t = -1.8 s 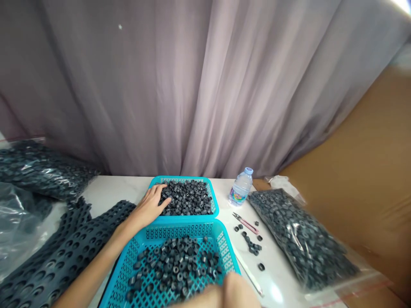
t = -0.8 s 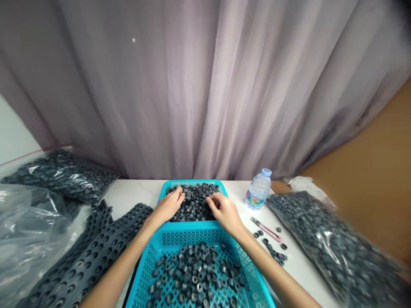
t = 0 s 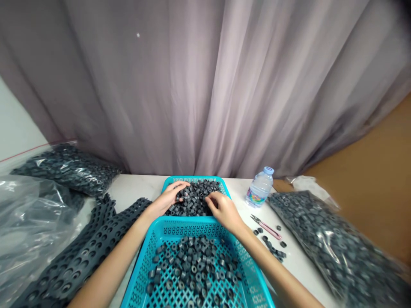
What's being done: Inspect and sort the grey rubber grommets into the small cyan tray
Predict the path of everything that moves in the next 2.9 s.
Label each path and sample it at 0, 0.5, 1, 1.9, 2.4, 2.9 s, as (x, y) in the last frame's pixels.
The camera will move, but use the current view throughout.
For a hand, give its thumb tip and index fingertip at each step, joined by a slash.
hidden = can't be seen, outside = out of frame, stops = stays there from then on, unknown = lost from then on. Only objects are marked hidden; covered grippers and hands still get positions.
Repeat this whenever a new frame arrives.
handful of grey rubber grommets: (179, 196) (177, 194) (188, 193) (190, 203) hidden hidden
left hand: (188, 185)/(189, 182) (181, 180)/(184, 178) (188, 180)/(193, 178) (195, 187)/(199, 186) unknown
right hand: (208, 197)/(208, 203) (204, 200)/(205, 205) (197, 196)/(195, 188) (195, 204)/(188, 200) (191, 211)/(184, 197) (192, 212)/(187, 187)

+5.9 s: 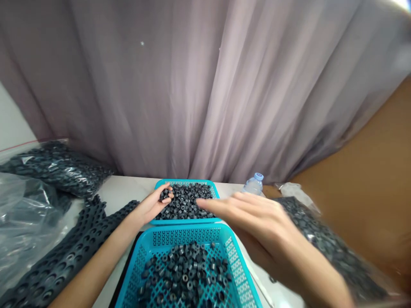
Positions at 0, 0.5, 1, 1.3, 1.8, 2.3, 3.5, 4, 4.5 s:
handful of grey rubber grommets: (165, 194) (174, 204) (180, 209) (181, 211) (181, 209) (171, 203) (174, 207) stops
grey rubber grommet: hidden hidden hidden hidden (188, 202) (191, 196) (190, 198) (195, 204) (195, 207)
left hand: (170, 180)/(175, 180) (177, 189)/(181, 188) (183, 192)/(188, 193) (186, 194)/(189, 196) (184, 193)/(189, 194) (187, 194)/(179, 206) (189, 204)/(188, 197) (195, 205)/(192, 208) (191, 201)/(192, 214)
right hand: (223, 211)/(197, 199) (179, 216)/(176, 204) (182, 210)/(179, 207) (184, 206)/(182, 206) (185, 200)/(188, 204) (196, 192)/(196, 195) (196, 192)/(191, 193) (198, 204)/(191, 200) (197, 204)/(198, 209)

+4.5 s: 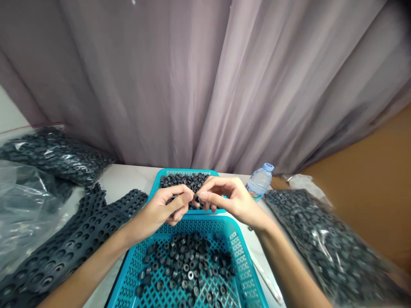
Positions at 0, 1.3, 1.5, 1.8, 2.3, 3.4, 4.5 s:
grey rubber grommet: (196, 198) (192, 190) (191, 185) (188, 191) (189, 189) (194, 188) (191, 193)
left hand: (192, 192)/(194, 206) (188, 187)/(188, 199) (187, 185)/(186, 197) (187, 185)/(186, 196) (188, 185)/(186, 198) (189, 186)/(190, 192) (189, 187)/(189, 195)
right hand: (200, 196)/(201, 201) (195, 188)/(196, 195) (197, 183)/(197, 185) (191, 196)/(190, 195) (191, 195)/(190, 194) (199, 189)/(201, 195) (200, 196)/(194, 193)

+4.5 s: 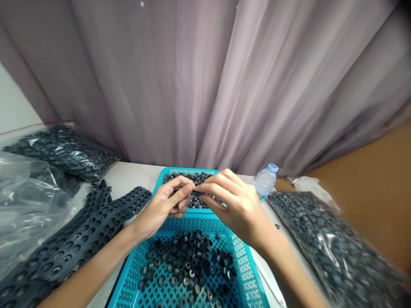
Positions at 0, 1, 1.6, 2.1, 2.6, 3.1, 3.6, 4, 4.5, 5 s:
handful of grey rubber grommets: (177, 197) (184, 205) (178, 199) (177, 196) (180, 201) (179, 205) (181, 204) (185, 212) (181, 207) (180, 204)
grey rubber grommet: hidden (191, 194) (199, 188) (194, 186) (195, 189) (196, 187) hidden hidden hidden hidden
left hand: (192, 184)/(192, 193) (191, 181)/(196, 196) (196, 191)/(194, 195) (193, 187)/(191, 187) (196, 183)/(196, 193) (195, 181)/(195, 193) (190, 180)/(195, 198) (195, 185)/(197, 203) (197, 186)/(195, 204) (199, 189)/(199, 198)
right hand: (203, 194)/(197, 191) (196, 196)/(197, 201) (201, 188)/(200, 192) (198, 186)/(201, 194) (196, 194)/(191, 185) (198, 192)/(193, 182) (205, 200)/(214, 214) (190, 206)/(191, 210) (199, 197)/(200, 198) (198, 202)/(197, 190)

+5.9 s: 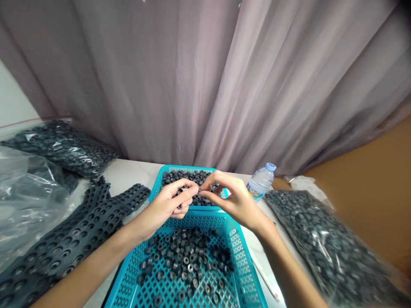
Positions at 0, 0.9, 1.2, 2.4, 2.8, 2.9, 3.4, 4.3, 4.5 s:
left hand: (200, 186)/(198, 191) (199, 188)/(199, 192) (199, 188)/(199, 193) (195, 184)/(192, 197) (195, 181)/(194, 194) (197, 183)/(193, 197) (199, 184)/(195, 198) (199, 190)/(197, 186) (199, 190)/(196, 185)
right hand: (202, 194)/(204, 192) (202, 196)/(202, 190) (201, 197)/(199, 190) (190, 198)/(193, 202) (200, 188)/(196, 185) (201, 187)/(196, 185) (202, 188)/(195, 185) (203, 188)/(199, 184) (204, 188)/(200, 183)

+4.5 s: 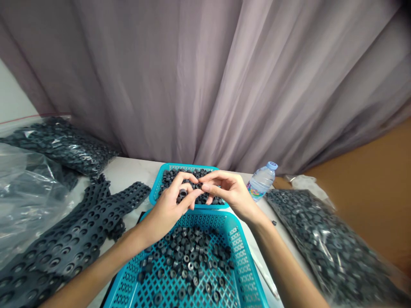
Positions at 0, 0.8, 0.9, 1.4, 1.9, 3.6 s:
handful of grey rubber grommets: (182, 195) (182, 195) (182, 199) (183, 203) (174, 188) (137, 189)
left hand: (200, 189)/(197, 184) (191, 177)/(191, 187) (192, 179)/(193, 191) (193, 180)/(195, 202) (186, 179)/(184, 188) (156, 190)/(148, 193)
right hand: (204, 186)/(201, 181) (199, 201)/(210, 210) (197, 191)/(208, 205) (195, 189)/(192, 190) (199, 190)/(199, 192) (176, 209)/(167, 201)

